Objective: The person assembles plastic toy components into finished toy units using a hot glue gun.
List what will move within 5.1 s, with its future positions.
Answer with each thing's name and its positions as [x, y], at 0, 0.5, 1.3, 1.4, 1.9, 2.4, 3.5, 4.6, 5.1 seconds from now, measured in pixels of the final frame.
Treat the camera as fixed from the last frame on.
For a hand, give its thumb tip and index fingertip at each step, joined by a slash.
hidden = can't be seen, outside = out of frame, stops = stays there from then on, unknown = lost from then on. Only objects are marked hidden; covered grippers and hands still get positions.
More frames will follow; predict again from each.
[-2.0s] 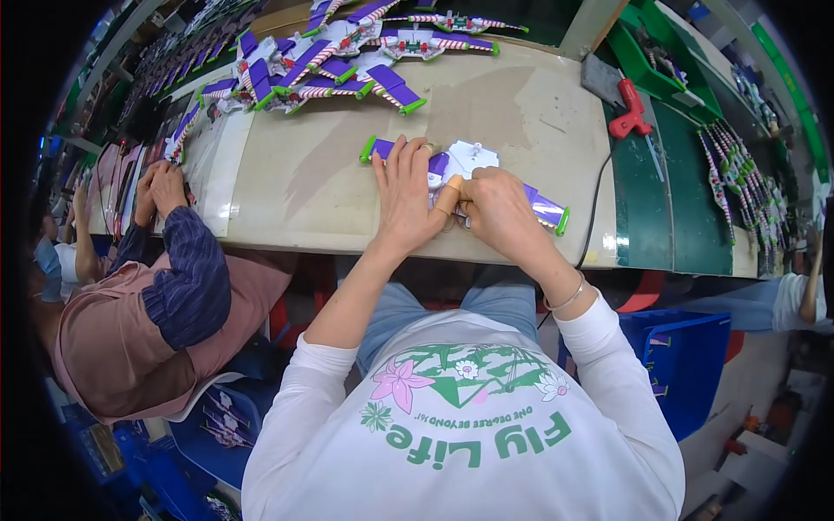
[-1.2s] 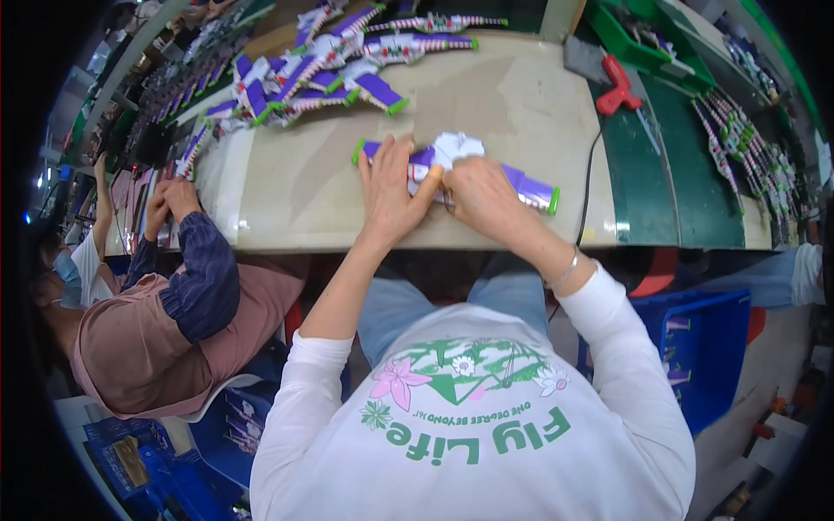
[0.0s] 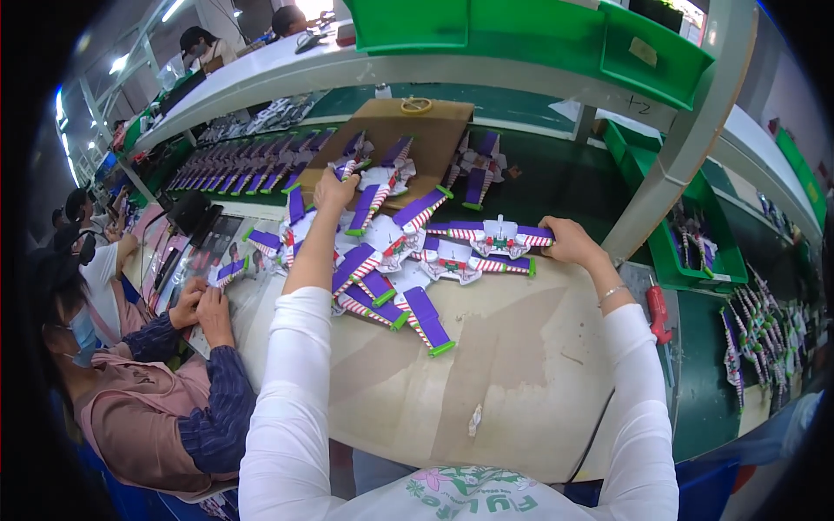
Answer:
bunch of purple striped toy wings: [480, 247] [470, 241] [536, 318] [567, 330] [488, 383] [529, 383] [421, 247] [477, 334] [501, 352]
left hand: [356, 177]/[329, 168] [359, 251]/[330, 242] [322, 273]/[322, 267] [316, 281]/[319, 279] [363, 328]/[368, 335] [338, 320]/[362, 314] [402, 290]/[423, 282] [345, 296]/[378, 286] [410, 376]/[412, 374]
right hand: [545, 249]/[544, 228] [503, 271]/[530, 250] [569, 360]/[585, 334] [586, 376]/[603, 355] [501, 450]/[500, 411] [521, 448]/[532, 412] [429, 313]/[451, 278] [489, 388]/[509, 347] [485, 397]/[494, 384]

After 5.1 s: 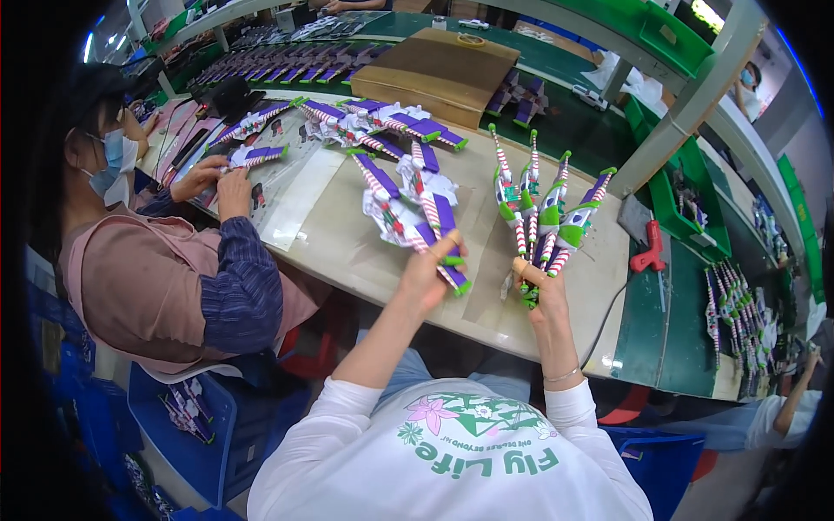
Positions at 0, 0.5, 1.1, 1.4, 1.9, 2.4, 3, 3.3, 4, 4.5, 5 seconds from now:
bunch of purple striped toy wings: [541, 215] [511, 232] [508, 224] [504, 212] [546, 222] [530, 221] stops
left hand: [454, 233]/[453, 234] [483, 255]/[487, 262] [479, 229]/[490, 244] [505, 239]/[505, 238] [535, 249]/[532, 247] [536, 260]/[536, 261] [525, 281]/[527, 285] [528, 284]/[530, 287] stops
right hand: [516, 264]/[524, 256] [490, 275]/[498, 262] [497, 280]/[506, 266] [504, 260]/[517, 252] [539, 264]/[556, 267] [567, 270]/[579, 258] [547, 272]/[563, 262] [553, 276]/[578, 266] [563, 277]/[582, 250] [559, 275]/[589, 250] [569, 276]/[581, 252]

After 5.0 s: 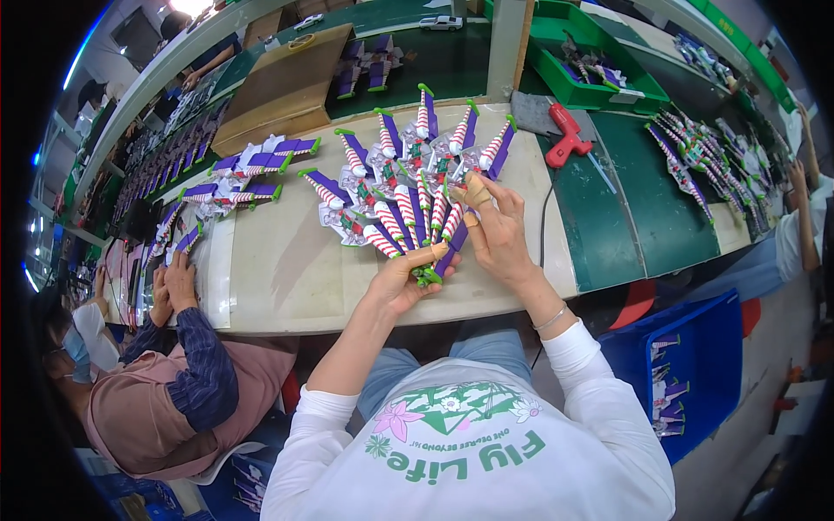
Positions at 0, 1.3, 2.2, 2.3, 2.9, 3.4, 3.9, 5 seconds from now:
right hand: [469, 217]/[468, 186] [460, 220]/[454, 180] [470, 216]/[464, 165] [469, 216]/[463, 162] [462, 208]/[464, 169] [460, 212]/[457, 193] [457, 206]/[456, 167] [463, 225]/[465, 193]

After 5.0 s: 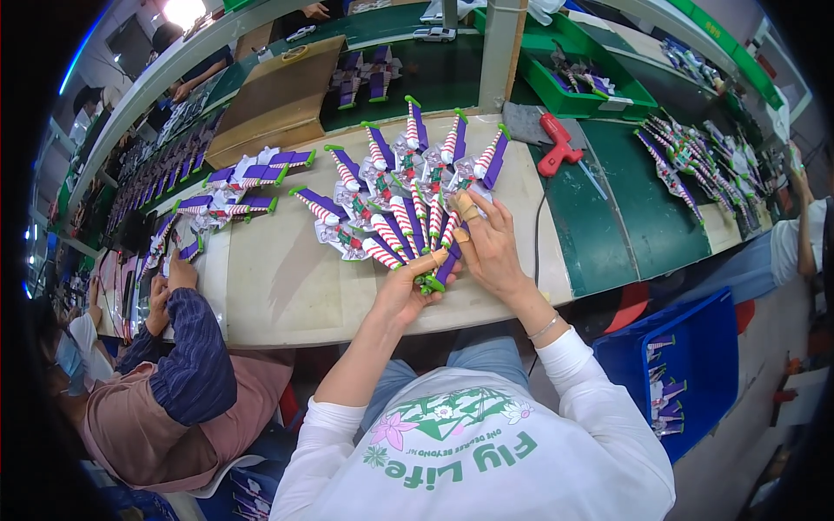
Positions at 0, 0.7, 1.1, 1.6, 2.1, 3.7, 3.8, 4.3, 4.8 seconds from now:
red hot glue gun: [559, 146] [559, 146] [559, 146] [559, 146] [559, 146] [521, 196] [518, 196] [522, 188] [527, 172]
right hand: [459, 234]/[461, 203] [454, 230]/[452, 198] [457, 225]/[463, 186] [453, 223]/[468, 175] [490, 210]/[518, 176] [516, 221]/[514, 228] [515, 223]/[514, 230] [518, 213]/[515, 218] [521, 194]/[521, 193]

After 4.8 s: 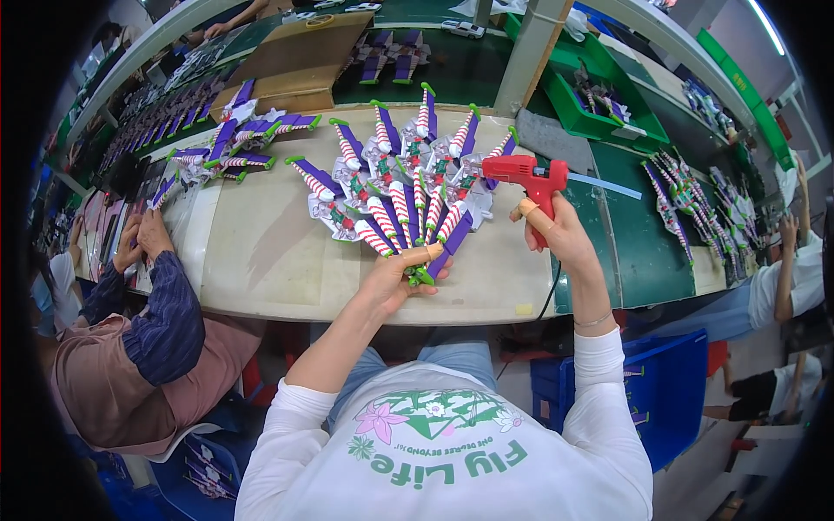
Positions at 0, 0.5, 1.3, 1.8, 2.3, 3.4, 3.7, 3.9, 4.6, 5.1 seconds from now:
red hot glue gun: [534, 181] [527, 182] [492, 173] [505, 142] [498, 144] [460, 134] [462, 115] [460, 118] [435, 136] [425, 156]
right hand: [524, 202]/[523, 201] [514, 209]/[523, 191] [486, 204]/[494, 197] [497, 166]/[501, 166] [489, 170]/[496, 157] [455, 166]/[466, 155] [453, 140]/[466, 138] [453, 144]/[463, 144] [438, 169]/[454, 158] [431, 191]/[444, 179]

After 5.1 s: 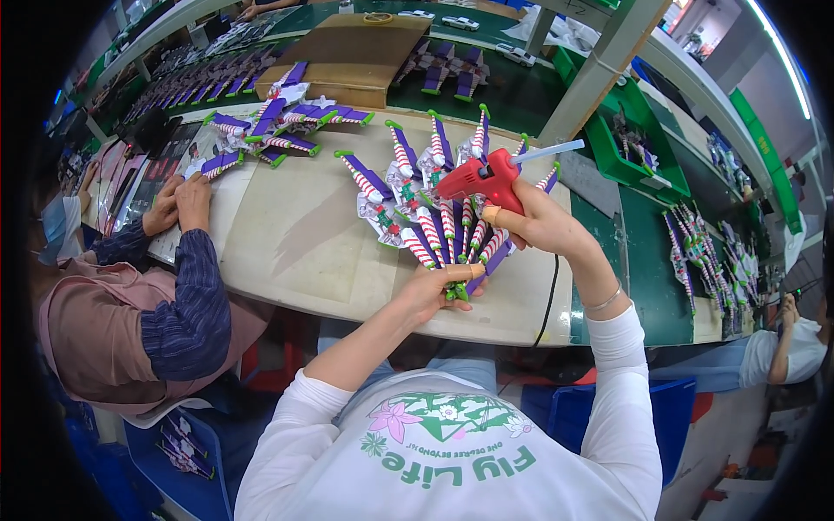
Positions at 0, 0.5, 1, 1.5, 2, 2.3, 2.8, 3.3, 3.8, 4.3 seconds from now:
red hot glue gun: [487, 180] [479, 148] [474, 148] [475, 180] [462, 180] [450, 158] [447, 157] [453, 190] [446, 208] [421, 187]
right hand: [484, 213]/[493, 202] [471, 175]/[483, 170] [467, 174]/[479, 163] [472, 212]/[487, 205] [460, 213]/[468, 201] [444, 187]/[458, 188] [440, 186]/[454, 186] [453, 223]/[470, 215] [451, 243]/[465, 236] [421, 217]/[438, 215]

